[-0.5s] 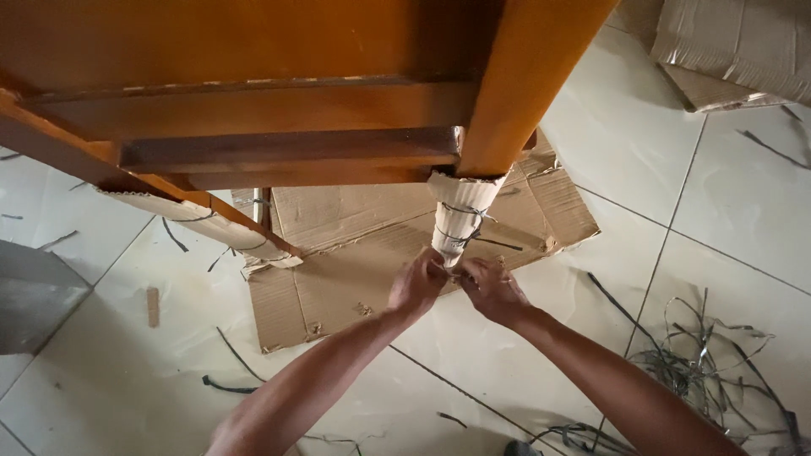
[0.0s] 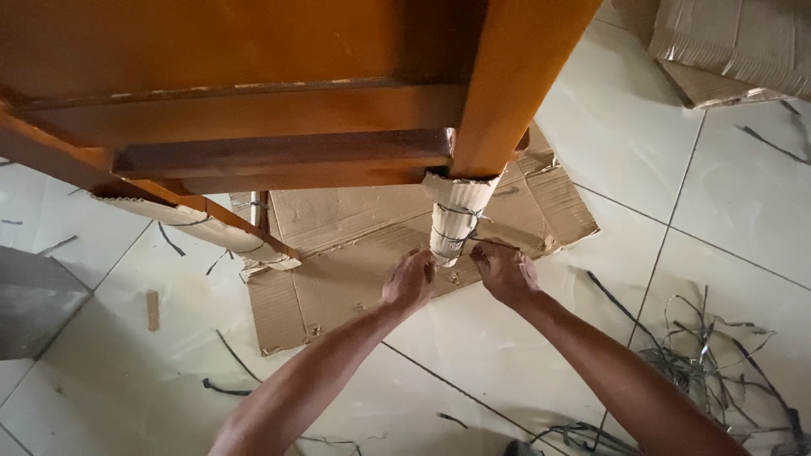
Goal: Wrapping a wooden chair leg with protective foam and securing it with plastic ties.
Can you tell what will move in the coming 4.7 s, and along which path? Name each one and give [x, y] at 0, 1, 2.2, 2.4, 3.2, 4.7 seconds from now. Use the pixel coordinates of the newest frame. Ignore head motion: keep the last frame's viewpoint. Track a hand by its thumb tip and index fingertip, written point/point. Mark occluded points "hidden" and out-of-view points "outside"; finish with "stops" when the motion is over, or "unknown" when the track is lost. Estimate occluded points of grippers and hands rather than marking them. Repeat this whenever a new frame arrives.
left hand: [429, 268]/[436, 270] [426, 266]/[430, 269] [443, 269]/[449, 276] [446, 270]/[449, 269] [452, 258]/[454, 259] [456, 255]/[451, 255]
right hand: [476, 258]/[474, 258] [475, 249]/[479, 249] [460, 265]/[458, 259] [456, 264]/[455, 259] [460, 263]/[460, 260] [467, 257]/[462, 254]

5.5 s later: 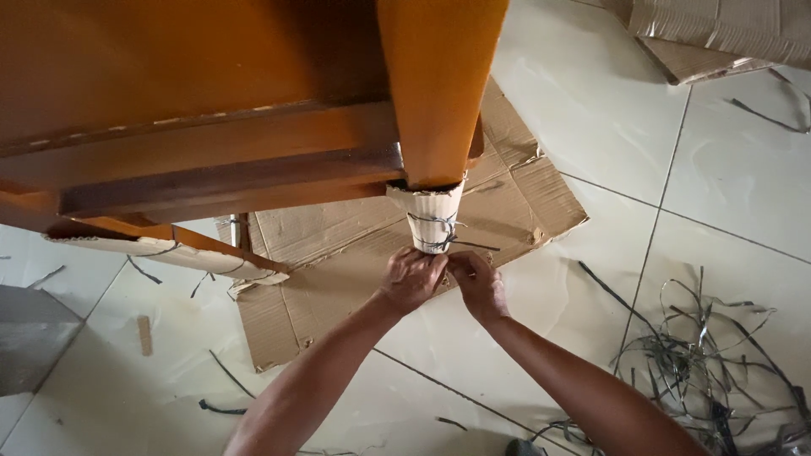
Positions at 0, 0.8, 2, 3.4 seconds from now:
left hand: [443, 261]/[438, 266] [442, 260]/[439, 264] [437, 270]/[431, 273] [420, 268]/[418, 270]
right hand: [454, 270]/[449, 262] [445, 271]/[445, 266] [442, 274]/[442, 268] [456, 280]/[460, 281]

